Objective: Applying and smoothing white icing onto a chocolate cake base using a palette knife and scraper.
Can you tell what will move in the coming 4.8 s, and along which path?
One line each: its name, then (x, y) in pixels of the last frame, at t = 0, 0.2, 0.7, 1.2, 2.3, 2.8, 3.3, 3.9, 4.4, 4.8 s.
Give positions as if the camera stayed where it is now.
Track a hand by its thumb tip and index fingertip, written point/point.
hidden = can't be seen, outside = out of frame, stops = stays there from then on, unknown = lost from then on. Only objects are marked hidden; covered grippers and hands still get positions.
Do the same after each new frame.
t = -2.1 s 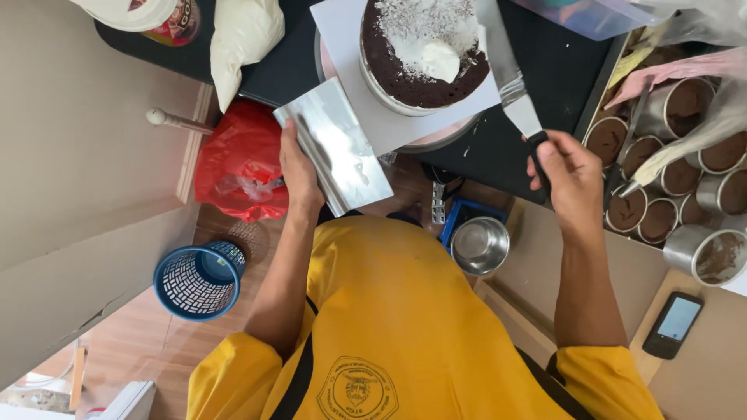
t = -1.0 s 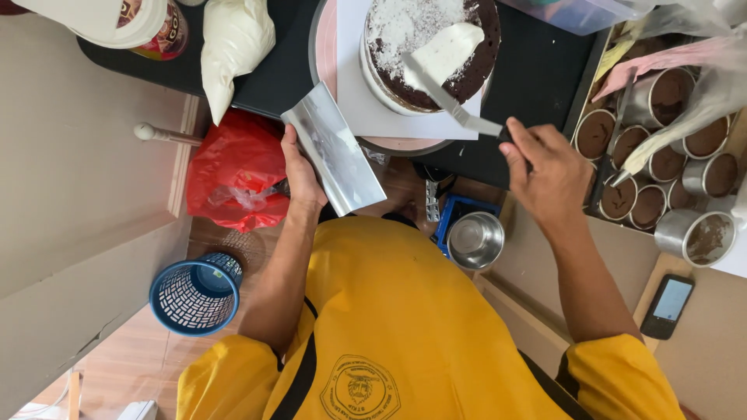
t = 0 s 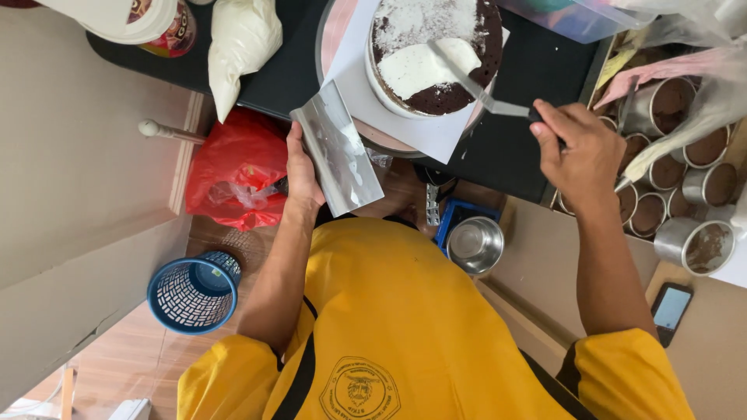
black-handled palette knife: (487, 102) (467, 119) (502, 111) (476, 88) (476, 33) (439, 102) (512, 30) (443, 79) (465, 79) (443, 50)
metal icing scraper: (338, 148) (335, 146) (336, 149) (334, 149) (340, 153) (334, 144) (337, 151) (347, 162) (339, 156) (345, 162)
left hand: (294, 123)/(327, 115) (291, 119)/(327, 112) (291, 121)/(325, 115) (289, 123)/(323, 115) (294, 126)/(329, 120) (286, 123)/(321, 113) (292, 127)/(327, 120) (305, 136)/(344, 131) (296, 134)/(329, 127) (302, 136)/(337, 129)
right hand: (533, 125)/(539, 109) (514, 145)/(518, 123) (555, 144)/(560, 124) (533, 111)/(535, 92) (541, 49)/(535, 29) (499, 107)/(488, 89) (571, 58)/(569, 37) (498, 95)/(497, 76) (523, 90)/(522, 73) (508, 64)/(504, 42)

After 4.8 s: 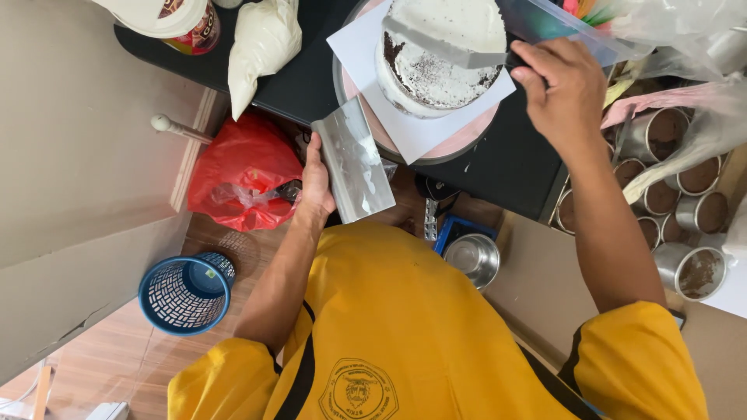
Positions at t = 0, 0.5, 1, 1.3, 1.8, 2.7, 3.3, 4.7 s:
black-handled palette knife: (460, 56) (475, 87) (537, 64) (499, 73) (437, 121) (484, 96) (454, 84) (483, 75)
metal icing scraper: (354, 161) (340, 142) (352, 155) (355, 156) (354, 155) (362, 139) (344, 147) (347, 138)
left hand: (314, 132)/(348, 129) (299, 120)/(335, 113) (312, 129)/(345, 126) (314, 129)/(350, 126) (303, 126)/(334, 128) (315, 105)/(334, 109) (291, 134)/(315, 119) (300, 109)/(325, 110)
right hand: (520, 73)/(518, 52) (533, 104)/(531, 83) (582, 91)/(583, 77) (549, 100)/(549, 87) (479, 147)/(480, 126) (529, 140)/(540, 134) (496, 113)/(499, 91) (543, 71)/(536, 58)

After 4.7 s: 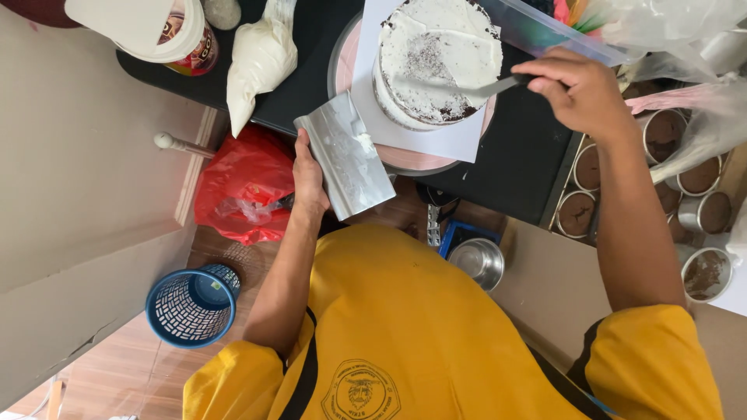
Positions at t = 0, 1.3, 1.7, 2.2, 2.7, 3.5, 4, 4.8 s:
black-handled palette knife: (473, 91) (457, 78) (516, 71) (516, 89) (476, 141) (493, 122) (499, 123) (458, 134)
metal icing scraper: (345, 155) (350, 162) (351, 163) (351, 165) (361, 176) (368, 183) (357, 179) (350, 188)
left hand: (299, 131)/(324, 129) (306, 134)/(329, 132) (308, 135)/(332, 131) (309, 139)/(334, 135) (324, 146)/(348, 145) (331, 157)/(352, 154) (317, 151)/(343, 147) (314, 162)/(341, 156)
right hand: (530, 85)/(522, 73) (514, 74)/(508, 63) (570, 90)/(567, 75) (565, 110)/(562, 96) (528, 156)/(527, 140) (537, 150)/(539, 132) (538, 155)/(541, 137) (507, 156)/(509, 138)

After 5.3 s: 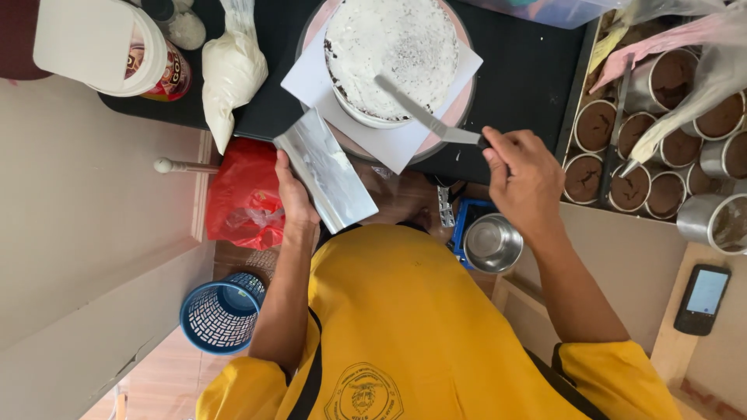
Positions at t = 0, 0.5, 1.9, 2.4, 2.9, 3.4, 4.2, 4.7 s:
black-handled palette knife: (438, 127) (453, 98) (436, 144) (432, 132) (480, 109) (471, 82) (437, 108) (408, 138)
metal icing scraper: (326, 170) (318, 162) (331, 179) (337, 181) (344, 189) (328, 167) (322, 169) (332, 175)
iced chocolate cake on white board and turntable: (392, 61) (400, 63) (410, 59) (410, 55) (403, 55) (398, 51) (400, 55) (395, 58)
left hand: (279, 153)/(307, 138) (274, 148)/(302, 132) (285, 162)/(315, 146) (293, 163)/(321, 150) (301, 166)/(330, 156) (280, 153)/(309, 138) (274, 154)/(303, 139) (287, 158)/(316, 143)
right hand: (488, 148)/(486, 131) (502, 119)/(501, 102) (493, 156)/(489, 139) (484, 144)/(480, 128) (530, 133)/(529, 119) (513, 102)/(513, 91) (489, 124)/(486, 110) (461, 152)/(457, 135)

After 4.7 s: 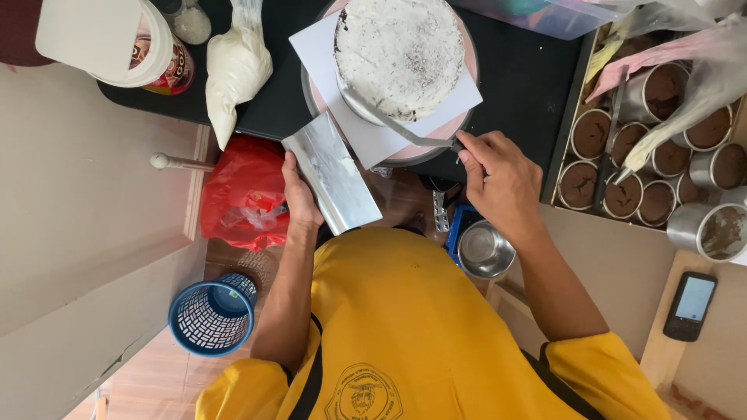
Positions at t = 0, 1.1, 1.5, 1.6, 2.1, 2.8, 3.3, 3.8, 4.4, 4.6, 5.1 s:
black-handled palette knife: (411, 136) (441, 132) (453, 120) (462, 115) (447, 136) (489, 115) (446, 144) (488, 112) (420, 150) (478, 105) (468, 110)
metal icing scraper: (331, 173) (337, 175) (338, 173) (340, 175) (344, 180) (346, 186) (355, 194) (339, 183) (355, 189) (356, 190) (365, 197)
iced chocolate cake on white board and turntable: (398, 58) (411, 66) (412, 65) (413, 65) (412, 65) (416, 65) (416, 66) (421, 65) (420, 61) stops
left hand: (287, 154)/(316, 141) (292, 156)/(322, 142) (292, 154)/(325, 141) (295, 155)/(327, 143) (301, 159)/(332, 147) (304, 163)/(336, 151) (313, 167)/(347, 158) (297, 162)/(325, 148) (312, 165)/(344, 153) (314, 165)/(347, 156) (327, 168)/(363, 161)
right hand: (463, 151)/(460, 134) (492, 152)/(490, 132) (497, 150)/(500, 128) (505, 149)/(510, 127) (492, 165)/(494, 145) (535, 144)/(538, 126) (489, 170)/(488, 152) (530, 133)/(528, 120) (464, 163)/(460, 146) (519, 128)/(516, 116) (512, 131)/(509, 118)

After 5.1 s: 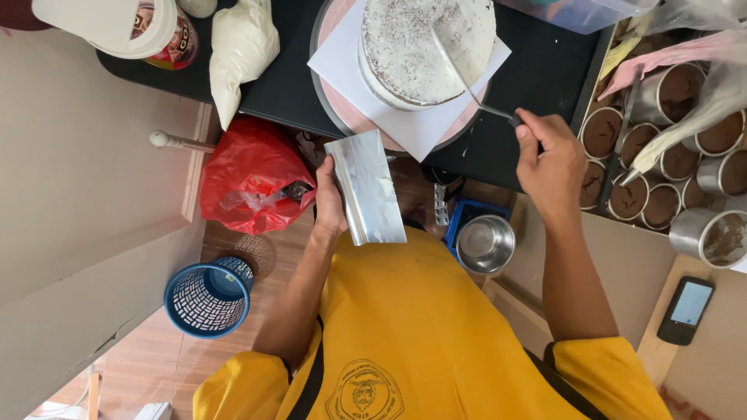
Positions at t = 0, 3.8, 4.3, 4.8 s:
black-handled palette knife: (476, 102) hidden (401, 50) outside
metal icing scraper: (365, 188) (358, 163) (354, 157) (339, 148)
left hand: (328, 156)/(364, 150) (308, 146)/(345, 136) (303, 135)/(338, 123) (291, 137)/(323, 122)

